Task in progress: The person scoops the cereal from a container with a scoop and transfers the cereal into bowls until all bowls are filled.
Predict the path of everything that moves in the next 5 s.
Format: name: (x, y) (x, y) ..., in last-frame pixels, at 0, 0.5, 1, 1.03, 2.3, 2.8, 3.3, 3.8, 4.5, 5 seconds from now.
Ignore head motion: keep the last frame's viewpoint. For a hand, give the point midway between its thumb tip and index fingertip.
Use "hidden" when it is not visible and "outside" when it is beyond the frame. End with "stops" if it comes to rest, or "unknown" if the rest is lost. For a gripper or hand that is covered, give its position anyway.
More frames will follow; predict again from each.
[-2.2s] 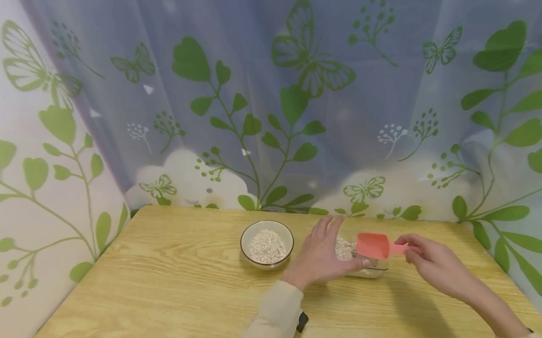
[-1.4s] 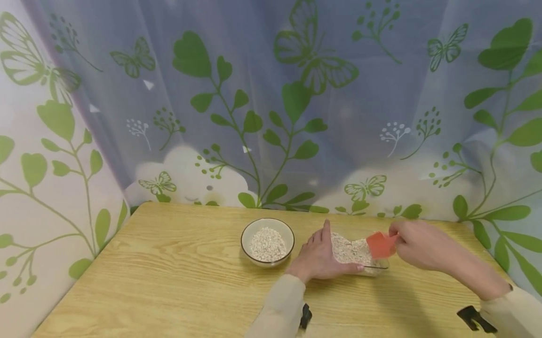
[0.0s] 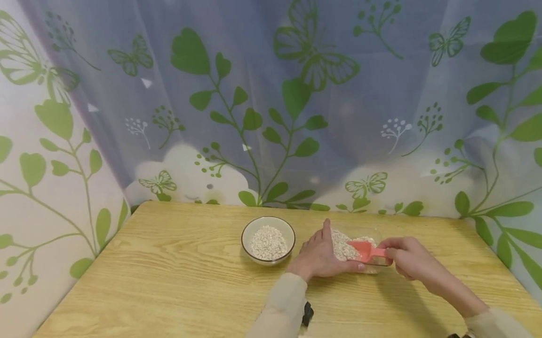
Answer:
pink plastic scoop: (366, 251) (359, 248) (361, 248) (361, 248) (373, 234) (376, 231) (376, 231) (378, 231) (368, 228) (357, 230)
right hand: (375, 247) (365, 244) (366, 246) (367, 246) (389, 239) (391, 237) (392, 237) (393, 236) (382, 234) (373, 234)

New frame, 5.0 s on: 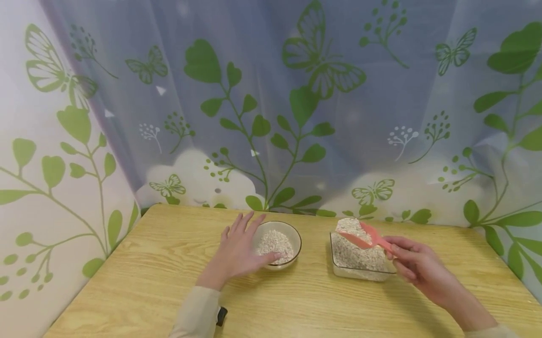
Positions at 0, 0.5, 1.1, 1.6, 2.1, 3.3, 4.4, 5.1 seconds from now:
pink plastic scoop: (363, 236) (346, 231) (323, 227) (310, 228) (298, 229) (288, 236) stops
right hand: (379, 240) (363, 235) (340, 229) (327, 228) (315, 228) (303, 238) stops

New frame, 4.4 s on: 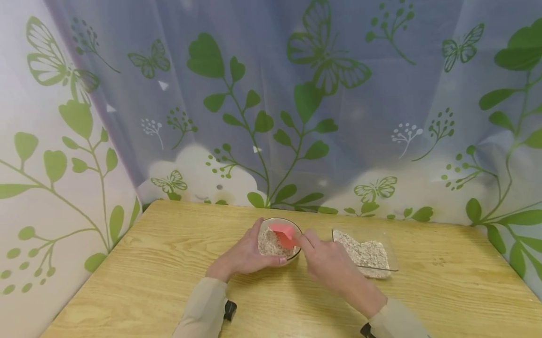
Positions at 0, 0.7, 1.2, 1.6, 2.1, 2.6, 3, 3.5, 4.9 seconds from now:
pink plastic scoop: (287, 236) (289, 232) (297, 232) (303, 234) (318, 228) (343, 228) (359, 231) (375, 234) (389, 246)
right hand: (304, 240) (306, 238) (312, 236) (318, 232) (334, 230) (359, 230) (376, 233) (391, 236) (398, 243)

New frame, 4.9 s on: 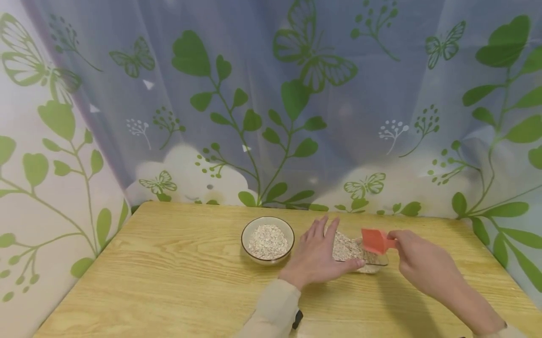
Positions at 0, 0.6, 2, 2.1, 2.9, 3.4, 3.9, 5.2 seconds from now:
pink plastic scoop: (379, 241) (375, 240) (357, 247) (356, 247) (357, 248) (363, 245) (366, 236) (373, 230)
right hand: (387, 239) (382, 238) (366, 240) (364, 240) (367, 241) (379, 240) (382, 241) (387, 236)

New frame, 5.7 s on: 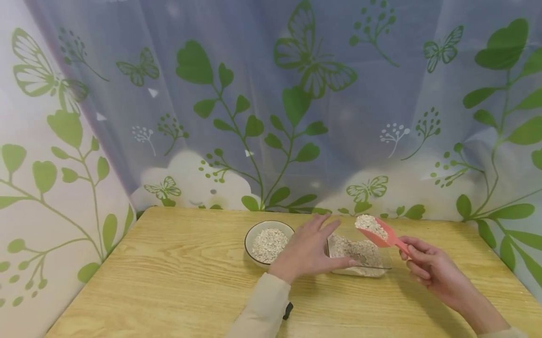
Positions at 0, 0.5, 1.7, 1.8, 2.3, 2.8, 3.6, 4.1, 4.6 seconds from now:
pink plastic scoop: (380, 233) (375, 233) (351, 224) (348, 224) (329, 222) (313, 223) (296, 228) (289, 232) (290, 229)
left hand: (343, 234) (317, 233) (269, 229) (265, 230) (258, 224) (260, 220) (268, 233) (268, 235) unknown
right hand: (395, 239) (390, 239) (367, 228) (364, 227) (346, 223) (331, 223) (314, 225) (304, 228) (308, 233)

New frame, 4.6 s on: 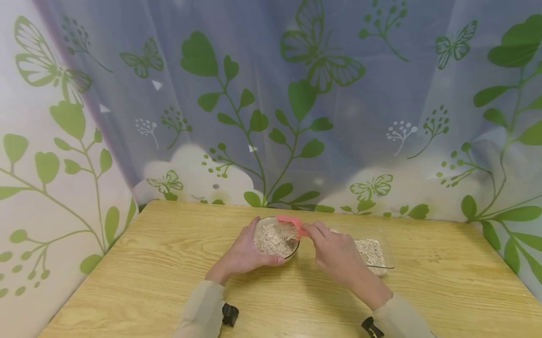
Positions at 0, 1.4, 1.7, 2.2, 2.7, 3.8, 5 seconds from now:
pink plastic scoop: (292, 226) (287, 224) (287, 226) (294, 228) (310, 225) (376, 241) (370, 248)
right hand: (311, 231) (305, 231) (304, 231) (309, 230) (327, 226) (391, 237) (382, 240)

